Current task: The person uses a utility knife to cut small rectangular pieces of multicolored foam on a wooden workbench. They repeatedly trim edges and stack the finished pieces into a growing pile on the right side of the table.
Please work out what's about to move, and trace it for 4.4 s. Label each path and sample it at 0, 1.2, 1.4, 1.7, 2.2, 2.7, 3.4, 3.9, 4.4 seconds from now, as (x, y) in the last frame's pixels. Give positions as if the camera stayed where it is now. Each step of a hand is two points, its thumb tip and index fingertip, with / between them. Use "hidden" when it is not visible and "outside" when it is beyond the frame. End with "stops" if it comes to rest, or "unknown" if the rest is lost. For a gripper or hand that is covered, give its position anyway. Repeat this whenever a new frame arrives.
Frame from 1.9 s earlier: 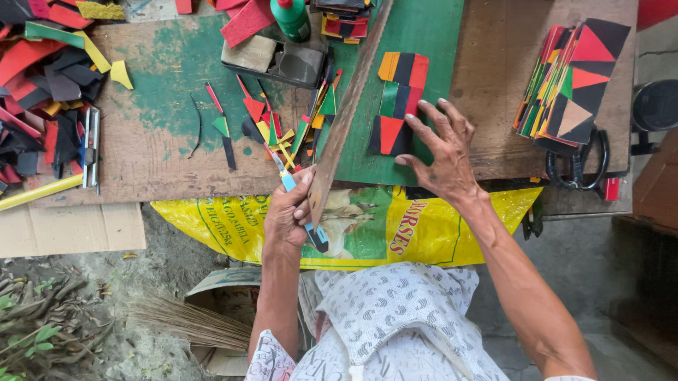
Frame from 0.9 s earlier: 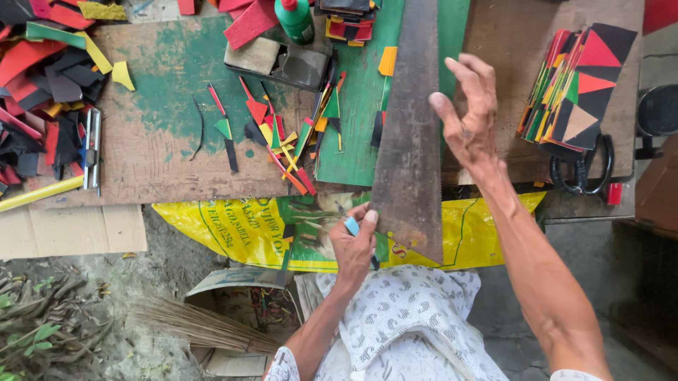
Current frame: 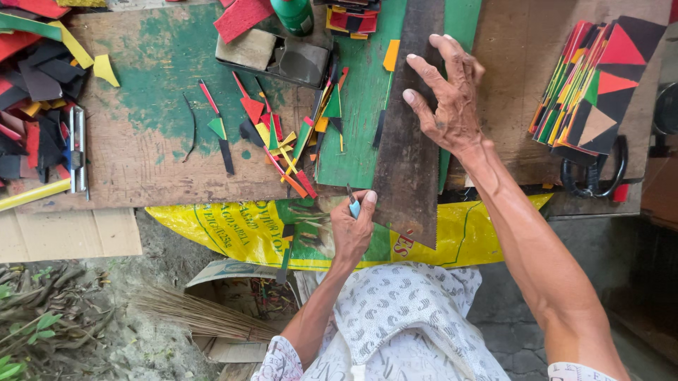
light blue utility knife: (355, 207) (357, 206) (357, 206) (358, 208) (357, 208) (356, 207) (357, 205) (356, 204) (307, 208)
left hand: (372, 195)/(376, 199) (374, 193)/(377, 199) (374, 194)/(377, 199) (378, 196)/(377, 198) (379, 195)/(377, 198) (378, 194)/(377, 199) (376, 193)/(377, 204) (375, 193)/(375, 204) (323, 198)/(309, 178)
right hand: (405, 94)/(411, 62) (406, 93)/(411, 58) (407, 93)/(411, 58) (407, 93)/(411, 58) (407, 93)/(410, 59) (405, 93)/(410, 60) (406, 93)/(409, 59) (402, 98)/(405, 56) (388, 136)/(406, 54)

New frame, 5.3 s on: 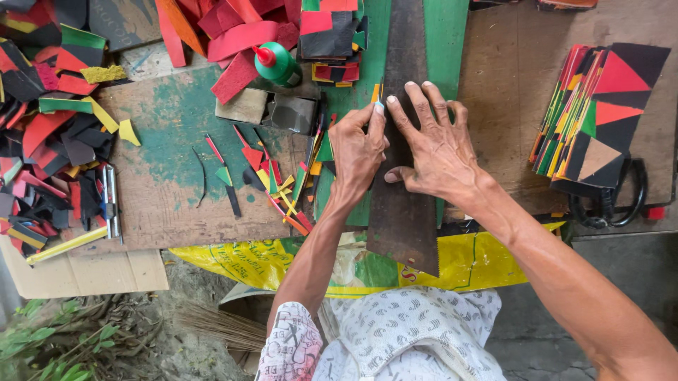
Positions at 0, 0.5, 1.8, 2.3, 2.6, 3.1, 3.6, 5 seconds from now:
light blue utility knife: (377, 108) (378, 109) (375, 172) (372, 218) (361, 221) (279, 158) (280, 150) (275, 151)
left hand: (382, 105)/(387, 106) (382, 109)/(381, 112) (377, 178)/(378, 183) (374, 221)/(373, 217) (357, 225)/(358, 218) (278, 144)/(291, 162) stops

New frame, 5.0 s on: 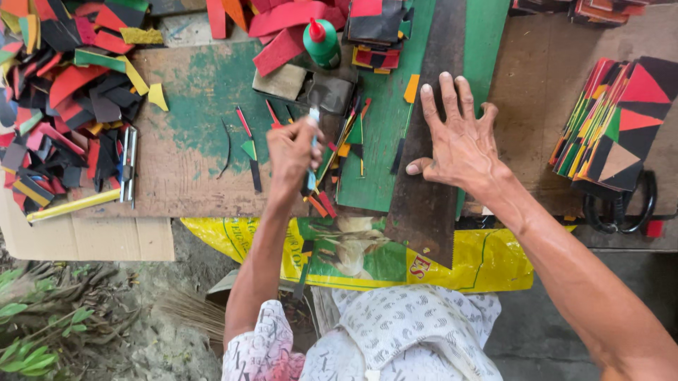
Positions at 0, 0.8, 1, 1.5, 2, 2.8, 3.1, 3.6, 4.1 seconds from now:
light blue utility knife: (312, 132) (302, 126) (329, 126) (309, 116) (320, 126) (314, 123) (310, 118) (310, 129) (341, 230)
left hand: (318, 124)/(326, 146) (306, 127)/(299, 120) (324, 131)/(321, 121) (318, 128)/(316, 124) (319, 131)/(316, 128) (310, 131)/(310, 127) (308, 132)/(310, 126) (315, 119)/(322, 142) (340, 212)/(344, 230)

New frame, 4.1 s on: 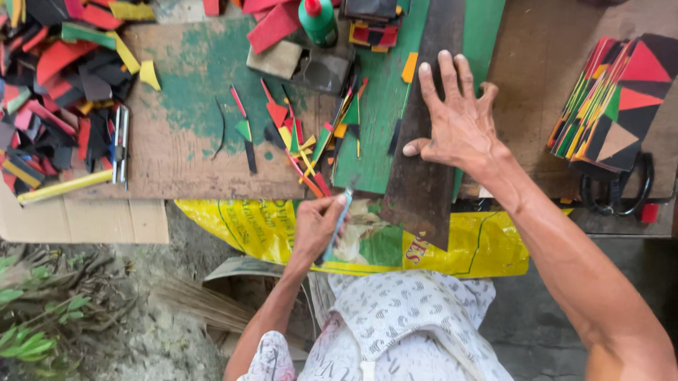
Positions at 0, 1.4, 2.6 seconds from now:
light blue utility knife: (341, 215) (408, 83) (406, 109)
left hand: (340, 196)/(345, 215) (410, 82)/(406, 77) (408, 111)/(405, 118)

